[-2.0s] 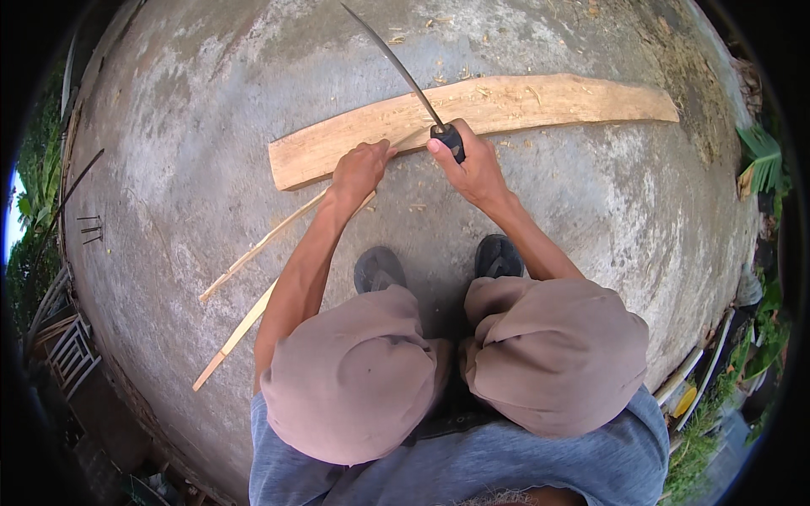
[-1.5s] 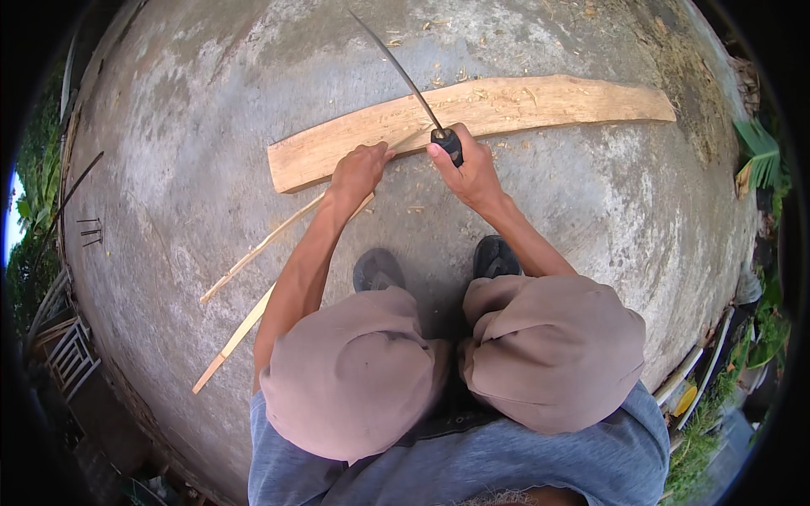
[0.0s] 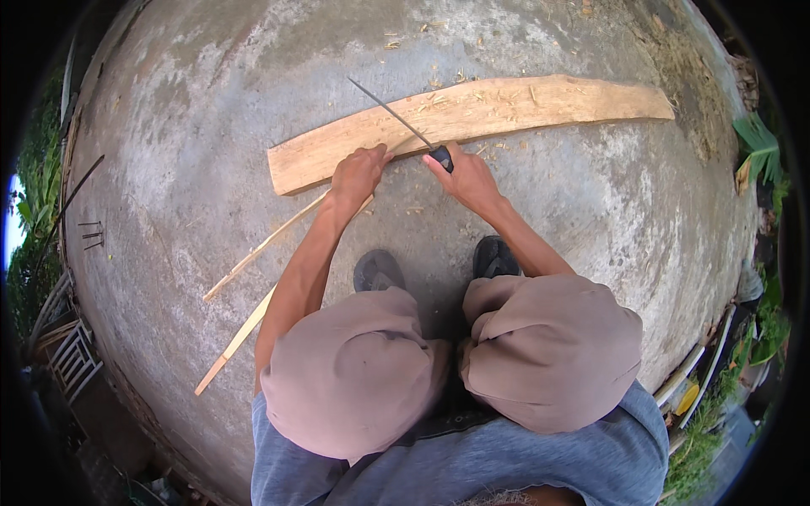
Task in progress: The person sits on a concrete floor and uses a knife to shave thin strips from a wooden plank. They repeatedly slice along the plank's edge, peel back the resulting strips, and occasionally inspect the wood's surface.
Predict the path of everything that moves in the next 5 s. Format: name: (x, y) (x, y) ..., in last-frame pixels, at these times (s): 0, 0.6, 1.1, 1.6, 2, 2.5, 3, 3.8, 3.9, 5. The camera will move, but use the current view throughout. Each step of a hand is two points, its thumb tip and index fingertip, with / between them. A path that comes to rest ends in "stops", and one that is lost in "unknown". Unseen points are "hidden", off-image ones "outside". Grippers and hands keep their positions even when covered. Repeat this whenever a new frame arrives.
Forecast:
long knife with black handle: (411, 129) (418, 127) (415, 112) (423, 131) (421, 127) (409, 134) (414, 136) (422, 137) (425, 137) (431, 139)
wavy carved wooden stick: (308, 209) (309, 209) (305, 211) (307, 206) (310, 208) (356, 226) (400, 150) (401, 148) (400, 149) (326, 233)
left hand: (392, 156)/(378, 157) (387, 155)/(374, 157) (388, 156)/(375, 158) (389, 154)/(375, 156) (391, 156)/(376, 161) (399, 159)/(393, 181) (400, 159)/(391, 179) (399, 159)/(387, 170) (399, 161)/(386, 170) (407, 170)/(393, 159)
right hand: (429, 158)/(446, 155) (428, 155)/(447, 160) (426, 154)/(442, 157) (430, 161)/(448, 166) (431, 162)/(450, 167) (420, 168)/(440, 172) (419, 165)/(441, 164) (426, 164)/(442, 172) (428, 162)/(441, 174) (438, 172)/(455, 177)

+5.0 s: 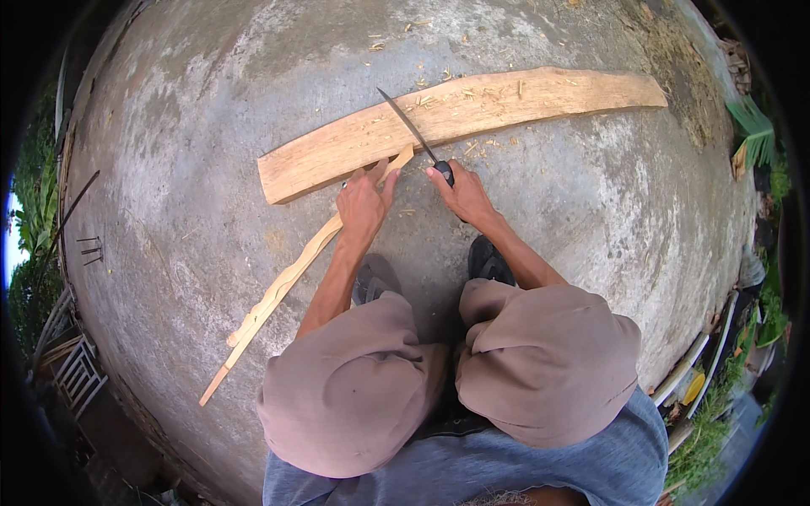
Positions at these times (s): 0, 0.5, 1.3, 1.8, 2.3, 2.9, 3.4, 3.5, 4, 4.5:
long knife with black handle: (420, 139) (404, 137) (406, 137) (407, 136) (424, 135) (406, 144) (417, 142) stops

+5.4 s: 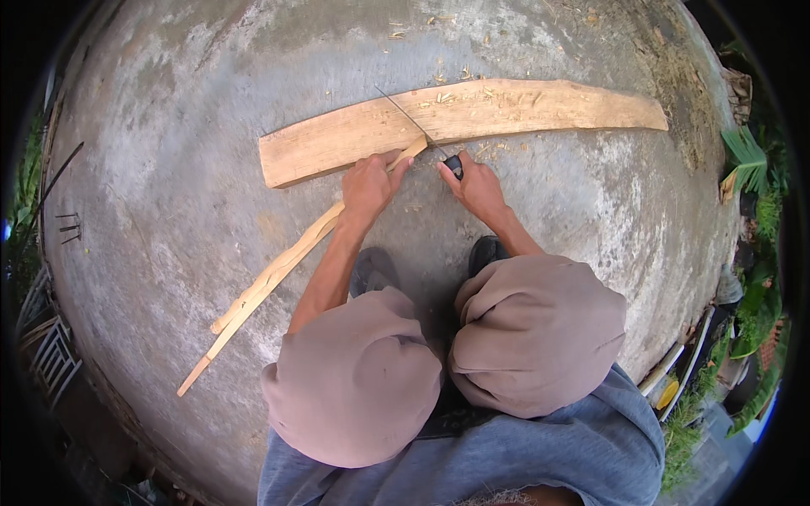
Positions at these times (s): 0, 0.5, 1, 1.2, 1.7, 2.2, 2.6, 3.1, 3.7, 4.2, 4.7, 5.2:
long knife with black handle: (428, 137) (425, 136) (424, 135) (420, 133) (422, 131) (431, 136) (443, 116) (361, 77) (284, 116) (273, 120) stops
wavy carved wooden stick: (316, 231) (316, 235) (311, 263) (309, 262) (310, 255) (316, 250) (308, 248) (269, 293) (314, 337) (333, 352) (347, 348) (343, 344)
left hand: (410, 162)/(393, 157) (410, 163)/(393, 155) (402, 152)/(399, 162) (401, 151)/(401, 164) (400, 153)/(397, 163) (406, 154)/(400, 163) (384, 171)/(372, 165) (288, 196)/(280, 190) (298, 235)/(282, 235) (300, 252)/(284, 251) (310, 245)/(297, 243) (307, 243)/(294, 241)
right hand: (438, 167)/(458, 168) (436, 170)/(455, 171) (432, 168)/(448, 170) (430, 168)/(450, 165) (432, 165)/(450, 166) (439, 168)/(456, 171) (447, 148)/(464, 157) (377, 109)/(394, 101) (305, 126)/(305, 109) (297, 133)/(298, 113) stops

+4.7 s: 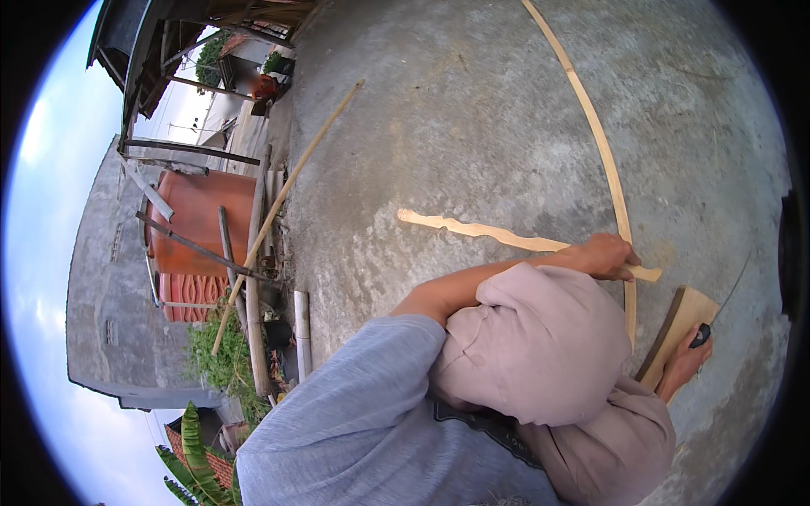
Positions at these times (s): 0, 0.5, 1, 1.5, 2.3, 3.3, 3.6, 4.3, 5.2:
long knife with black handle: (720, 310) (721, 311) (718, 319) (680, 393) (655, 367) (659, 368) (659, 373) (658, 369) (645, 375)
wavy carved wooden stick: (530, 243) (536, 243) (563, 226) (600, 256) (615, 270) (617, 266) (616, 267) (617, 268) (610, 294)
left hand: (628, 284)/(635, 268) (631, 284)/(639, 268) (641, 275)/(650, 254) (647, 321)/(647, 306) (639, 334)/(638, 324) (640, 332)/(638, 322) (640, 331)/(638, 322) (640, 331)/(638, 321) (640, 348)/(630, 332)
right hand: (697, 326)/(708, 333) (699, 325)/(709, 333) (696, 327)/(706, 335) (657, 394)/(652, 397) (633, 377)/(628, 385) (630, 378)/(625, 387) (629, 378)/(624, 388) (628, 377)/(624, 387) (618, 385)/(606, 391)

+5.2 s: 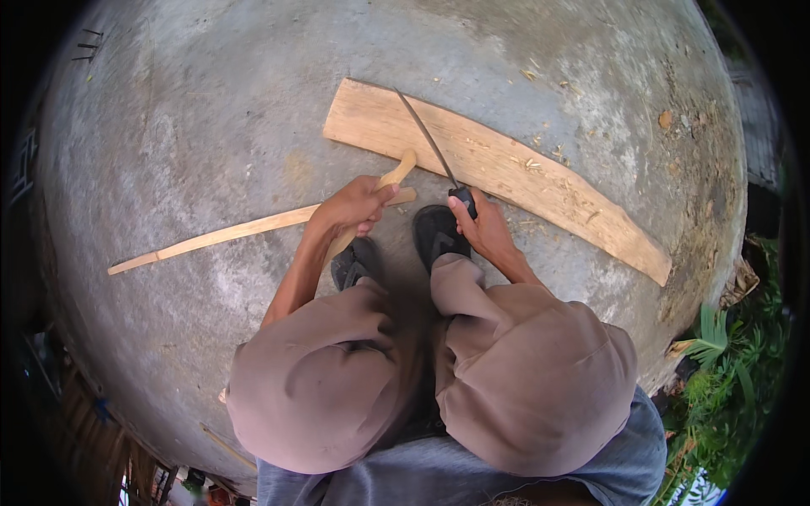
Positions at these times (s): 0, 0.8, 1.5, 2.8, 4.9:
long knife with black handle: (440, 157) (434, 164) (482, 139) (482, 139) (427, 148)
wavy carved wooden stick: (339, 244) (287, 274) (316, 193) (395, 134) (296, 237)
left hand: (400, 185)/(382, 205) (393, 180)/(376, 192) (412, 174)/(402, 152) (386, 210)/(396, 219) (333, 221)/(317, 227)
right hand: (449, 200)/(462, 207) (449, 203)/(468, 198) (449, 149)/(443, 146) (382, 164)/(375, 169) (443, 194)/(458, 187)

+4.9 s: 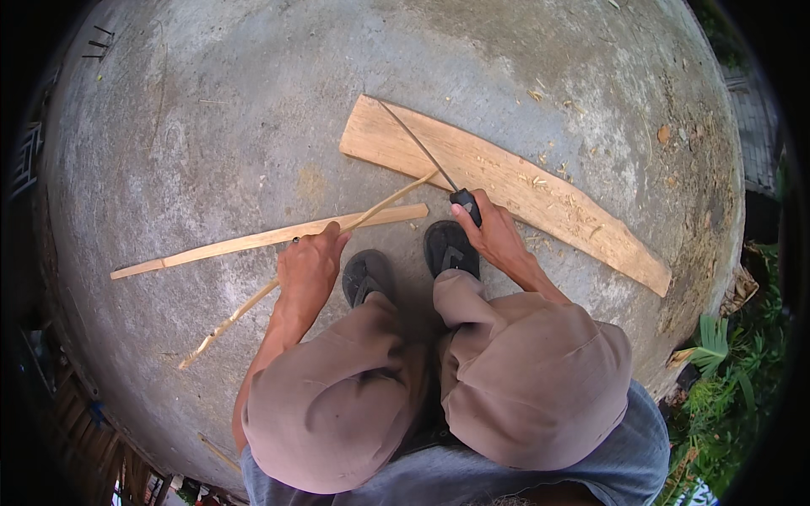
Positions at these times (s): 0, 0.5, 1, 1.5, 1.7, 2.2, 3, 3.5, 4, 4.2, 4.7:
long knife with black handle: (438, 166) (436, 162) (457, 167) (455, 166) (451, 174) (458, 175) (458, 176) (457, 171) (451, 179) (451, 178) (451, 172)
wavy carved wooden stick: (310, 250) (310, 257) (321, 253) (318, 249) (316, 248) (319, 245) (319, 246) (314, 251) (333, 259) (333, 261) (319, 257)
left hand: (347, 235)/(331, 241) (348, 236)/(332, 243) (361, 231)/(344, 239) (362, 228)/(343, 235) (361, 228)/(343, 235) (363, 226)/(346, 231) (360, 228)/(341, 233) (354, 231)/(337, 233) (363, 247)/(361, 223) (367, 246)/(362, 229) (369, 231)/(358, 227)
right hand: (454, 210)/(468, 204) (450, 214)/(466, 202) (467, 213)/(479, 211) (465, 218)/(480, 209) (464, 217)/(480, 210) (467, 221)/(482, 212) (467, 221)/(480, 214) (465, 218)/(477, 209) (462, 217)/(465, 228) (460, 220)/(470, 225) (459, 222)/(471, 214)

